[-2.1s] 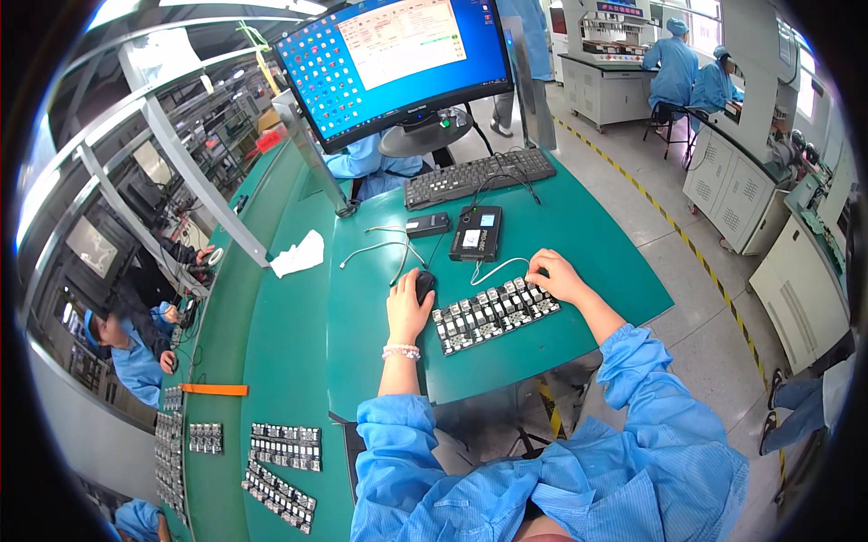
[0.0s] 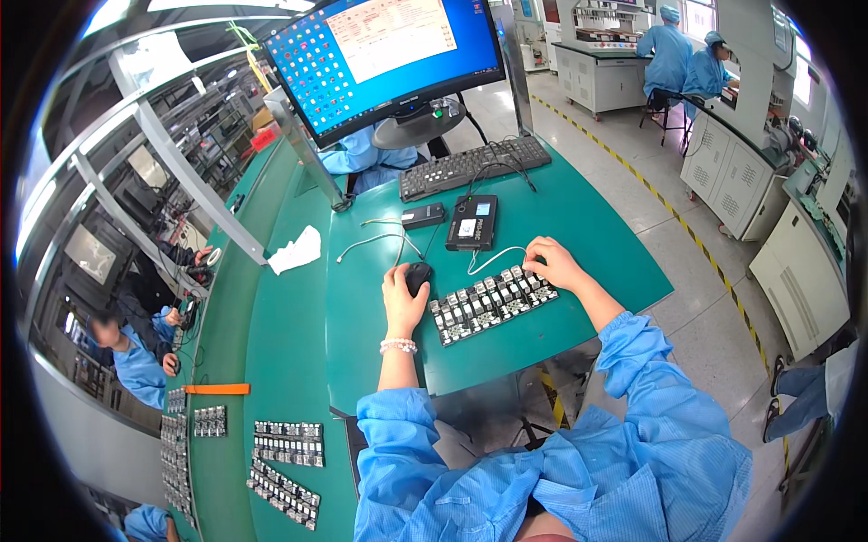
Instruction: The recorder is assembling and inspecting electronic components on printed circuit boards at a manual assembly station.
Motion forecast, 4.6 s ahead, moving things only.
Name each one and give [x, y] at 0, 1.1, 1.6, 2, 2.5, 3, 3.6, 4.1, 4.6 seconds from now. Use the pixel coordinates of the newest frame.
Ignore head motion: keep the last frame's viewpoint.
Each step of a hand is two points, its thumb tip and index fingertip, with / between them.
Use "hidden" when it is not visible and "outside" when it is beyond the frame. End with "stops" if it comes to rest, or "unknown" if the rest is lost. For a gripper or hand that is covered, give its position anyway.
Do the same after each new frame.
white test cable with plug: [500, 253] [500, 252] [497, 255] [507, 252] [504, 246] [504, 243] [498, 243] [515, 233] [512, 243]
left hand: [426, 286]/[407, 265] [425, 290]/[405, 266] [413, 283]/[392, 267] [400, 392]/[384, 357] outside outside outside [299, 519]/[285, 489] [231, 387]/[226, 392]
right hand: [525, 268]/[531, 263] [525, 268]/[531, 264] [524, 269]/[529, 265] [534, 263]/[539, 259] [533, 257]/[540, 255] [533, 254]/[540, 252] [529, 256]/[537, 253] [535, 248]/[540, 246] [541, 250]/[550, 249]

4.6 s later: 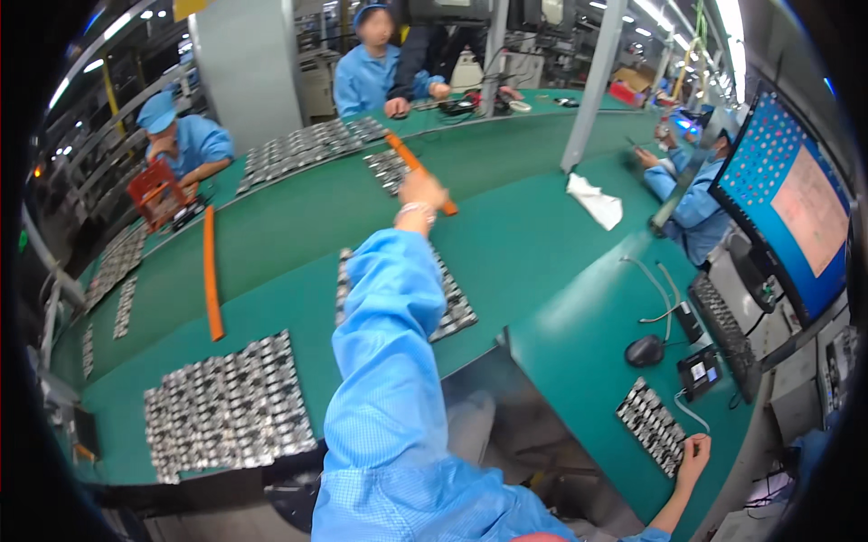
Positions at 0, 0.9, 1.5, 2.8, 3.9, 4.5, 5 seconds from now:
circuit board panel: [389, 171] [395, 164] [438, 158] [466, 271] [501, 276] stops
left hand: [446, 189]/[434, 184] [411, 190]/[399, 179] [417, 120]/[428, 116] [464, 204]/[465, 202] [651, 357]/[659, 331] [644, 363]/[658, 340] unknown
right hand: [690, 441]/[692, 448] [688, 451]/[690, 454] [685, 443]/[688, 447] [677, 440]/[680, 443] stops

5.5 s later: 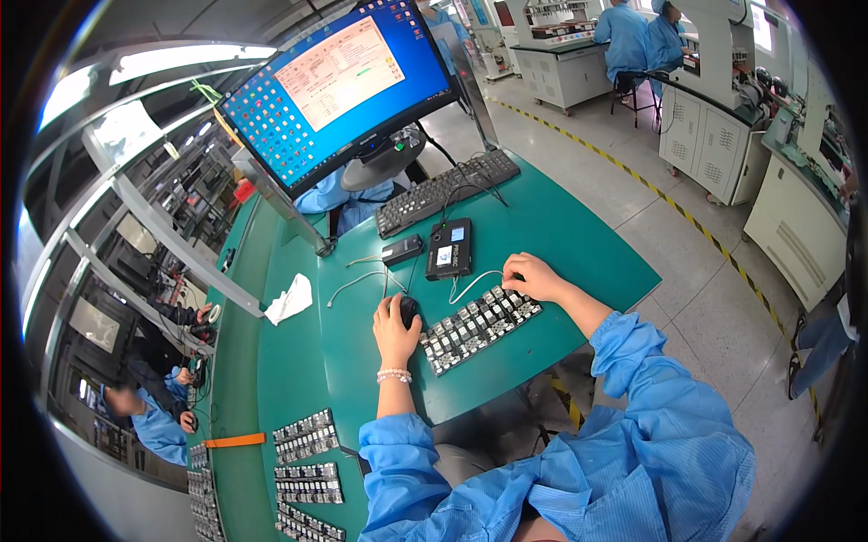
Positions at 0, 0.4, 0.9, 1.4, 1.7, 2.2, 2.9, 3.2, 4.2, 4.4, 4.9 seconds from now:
right hand: [504, 288]/[510, 283] [505, 288]/[510, 283] [505, 286]/[510, 281] [504, 287]/[510, 282] [505, 286]/[511, 282] [505, 289]/[510, 282] [517, 285]/[508, 278] [519, 284]/[509, 279] [515, 284]/[511, 278] [522, 282]/[518, 276] [528, 276]/[521, 270]

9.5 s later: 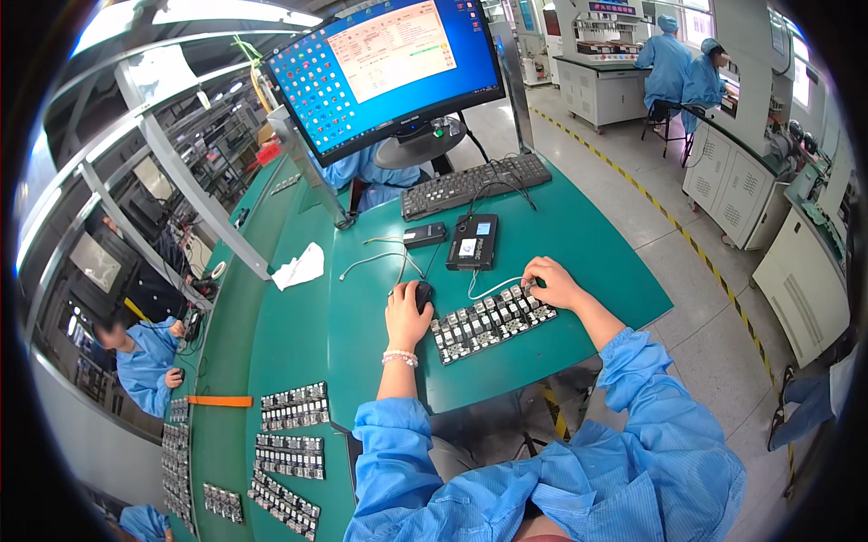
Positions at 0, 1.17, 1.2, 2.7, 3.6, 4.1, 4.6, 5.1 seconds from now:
white test cable with plug: hidden [494, 286] [495, 283] [483, 290] [475, 292] [477, 294] [481, 291] [487, 281]

